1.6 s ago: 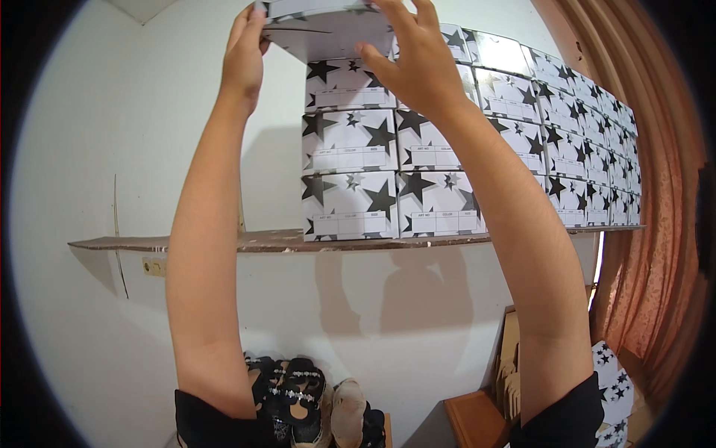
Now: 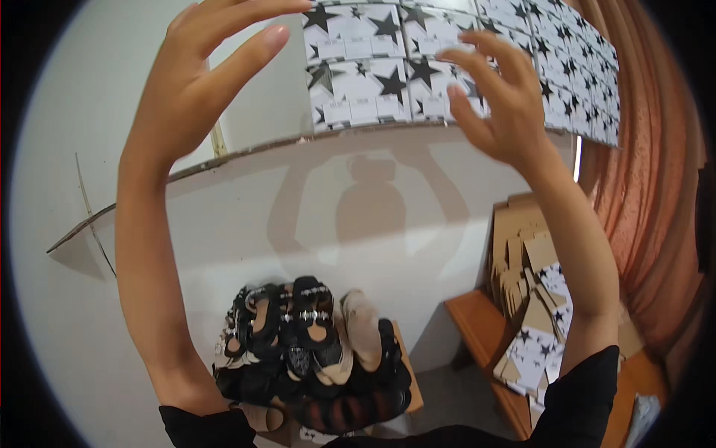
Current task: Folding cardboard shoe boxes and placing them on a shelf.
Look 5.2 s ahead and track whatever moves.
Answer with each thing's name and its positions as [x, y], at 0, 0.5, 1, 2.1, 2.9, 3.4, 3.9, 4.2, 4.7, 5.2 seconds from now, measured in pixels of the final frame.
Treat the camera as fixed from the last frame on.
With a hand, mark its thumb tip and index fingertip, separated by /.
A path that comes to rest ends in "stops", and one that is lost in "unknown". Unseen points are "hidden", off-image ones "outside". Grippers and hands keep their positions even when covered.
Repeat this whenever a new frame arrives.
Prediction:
white shoe box with stars: [548, 269] [548, 269] [548, 269] [578, 259] [604, 370] [626, 430] [615, 433] [623, 427] outside outside
left hand: [276, 27]/outside [424, 427]/[448, 393] [527, 374]/[531, 365] [564, 259]/[563, 258] [583, 305]/[584, 314] [626, 365]/[627, 377] [605, 384]/[604, 392] [611, 388]/[613, 393] [604, 400]/[607, 400] [587, 403]/[588, 410]
right hand: [457, 76]/[444, 47] [489, 378]/[490, 366] [539, 384]/[540, 380] [564, 365]/[574, 356] [634, 424]/[631, 427] unknown

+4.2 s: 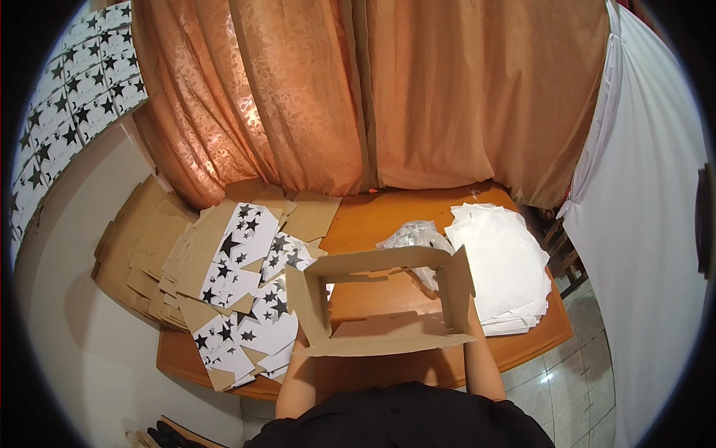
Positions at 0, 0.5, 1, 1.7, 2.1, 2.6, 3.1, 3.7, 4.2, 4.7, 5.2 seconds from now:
white shoe box with stars: [383, 305] [389, 346] [387, 345] [396, 329] [390, 330] stops
left hand: [313, 301]/[325, 298] [325, 308]/[334, 298] [325, 310]/[337, 310] [370, 359]/[368, 337] [351, 337]/[337, 313] [364, 337]/[364, 322] [375, 336]/[366, 329] [366, 340]/[366, 336] [371, 332]/[367, 313] [362, 330]/[343, 298] [328, 314]/[332, 320]
right hand: [450, 279]/[453, 257] [445, 308]/[431, 306] [440, 305]/[434, 308] [456, 310]/[453, 293] [456, 307]/[457, 289] [422, 315]/[426, 296] [416, 317]/[420, 298] [424, 319]/[426, 297] [422, 316]/[429, 294] [413, 320]/[426, 295] [451, 299]/[443, 308]

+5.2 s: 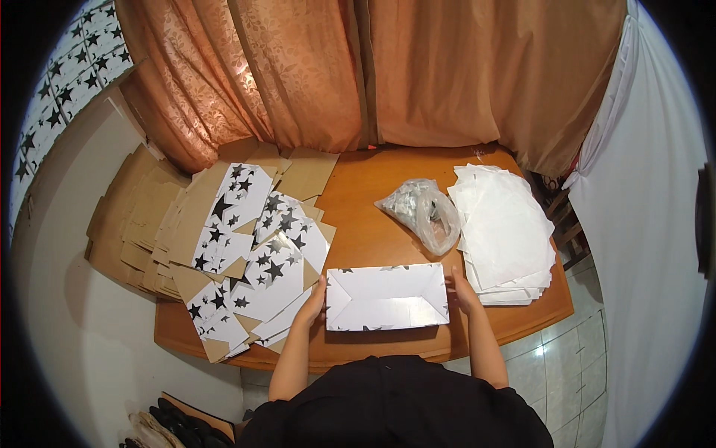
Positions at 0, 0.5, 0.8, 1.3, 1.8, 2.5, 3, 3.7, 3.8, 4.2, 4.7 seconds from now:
white shoe box with stars: [387, 297] [376, 258] [375, 288] [377, 291] [377, 290] [377, 276] [378, 273] [360, 277] [352, 273] [369, 243] [371, 315]
white tissue paper sheet: [503, 230] [503, 230] [503, 230] [503, 230] [503, 230] [507, 228] [504, 249] [419, 251] [413, 254] [379, 280] [369, 264]
left hand: [324, 277]/[329, 283] [258, 264]/[289, 251] [316, 302]/[318, 295] [330, 321]/[318, 297] [347, 335]/[345, 327] [347, 317]/[347, 306] [370, 285]/[374, 280] [383, 308]/[397, 300] [372, 312]/[382, 305] [344, 279]/[351, 268] [314, 282]/[319, 267]
right hand: [453, 263]/[444, 272] [482, 235]/[473, 236] [444, 278]/[443, 269] [429, 303]/[441, 274] [416, 328]/[423, 312] [475, 280]/[484, 268] [473, 267]/[473, 265] [393, 294]/[386, 286] [383, 301]/[375, 294] [351, 308]/[338, 298] [423, 228]/[423, 203]

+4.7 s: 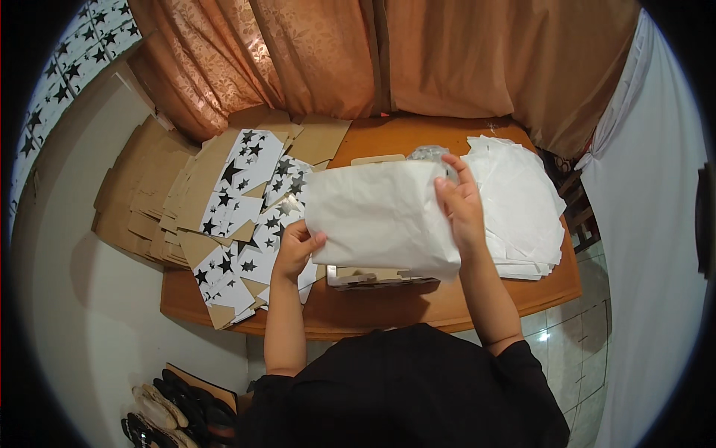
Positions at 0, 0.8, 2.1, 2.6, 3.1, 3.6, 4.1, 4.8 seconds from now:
white shoe box with stars: [380, 276] [380, 276] [390, 235] [389, 236] [385, 240] [384, 237] [388, 231] [388, 232]
white tissue paper sheet: [380, 216] [384, 241] [396, 256] [391, 250] [387, 254] [388, 254] [394, 254] [387, 248]
small silica gel packet: hidden hidden hidden hidden hidden [448, 178] [444, 182] [442, 207]
left hand: [323, 239]/[329, 225] [348, 202]/[335, 198] [399, 270]/[411, 257] [394, 274]/[397, 269] [378, 296]/[385, 286] [373, 289]/[373, 284] [378, 259]/[373, 257] [427, 252]/[422, 265]
right hand: [436, 183]/[436, 160] [424, 227]/[436, 207] [453, 234]/[453, 225] [454, 202]/[453, 195] [440, 197]/[443, 195] [453, 178]/[454, 178] [451, 189]/[452, 177] [451, 214]/[451, 202]

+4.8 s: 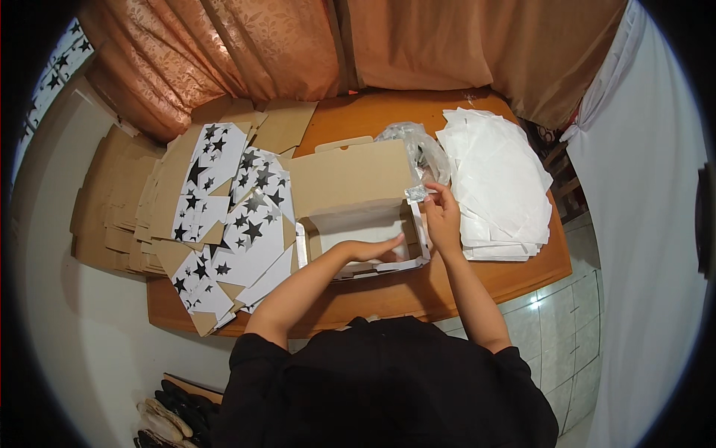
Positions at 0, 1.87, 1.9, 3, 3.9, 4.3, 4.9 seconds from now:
white shoe box with stars: [358, 224] [361, 236] [361, 237] [362, 238] [361, 250] [360, 251] [360, 239]
white tissue paper sheet: [360, 239] [375, 250] [376, 251] [366, 251] hidden hidden hidden
small silica gel packet: [416, 193] [417, 197] [415, 197] [366, 248] hidden hidden hidden
left hand: [403, 241]/[400, 252] [363, 269]/[373, 259] [365, 271]/[373, 259] [354, 294]/[355, 281] [352, 298]/[353, 293] [337, 291]/[331, 280] [337, 279]/[331, 267]
right hand: [426, 198]/[426, 186] [412, 236]/[418, 203] [411, 237]/[414, 207] [420, 162]/[437, 146] [396, 274]/[425, 246] [398, 284]/[406, 270] [403, 264]/[404, 252]

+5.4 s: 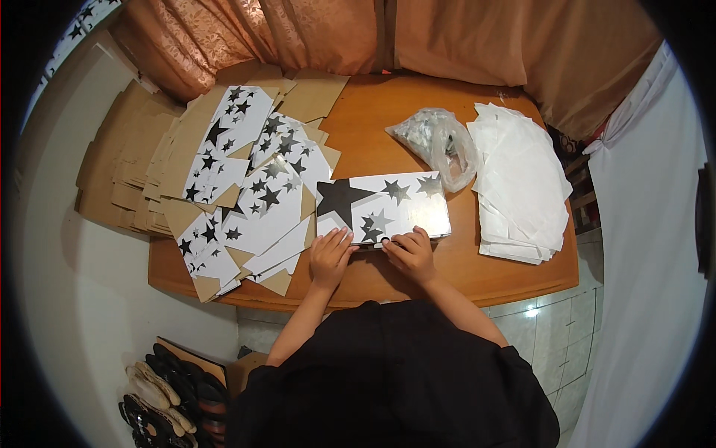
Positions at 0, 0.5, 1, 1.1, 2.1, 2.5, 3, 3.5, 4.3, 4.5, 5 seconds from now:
white shoe box with stars: [381, 208] [379, 208] [379, 205] [378, 207] [380, 210] [317, 245] [163, 394] hidden hidden hidden hidden
left hand: [353, 248]/[350, 235] [352, 248]/[348, 235] [352, 243]/[349, 231] [353, 243]/[349, 231] [347, 250]/[312, 236] [256, 282]/[216, 264] outside/[153, 422] unknown
right hand: [390, 250]/[386, 242] [390, 241]/[390, 231] [401, 232]/[402, 219] [418, 224]/[424, 206] [441, 183]/[437, 174] [424, 256]/[419, 208] [258, 403]/[220, 322] unknown

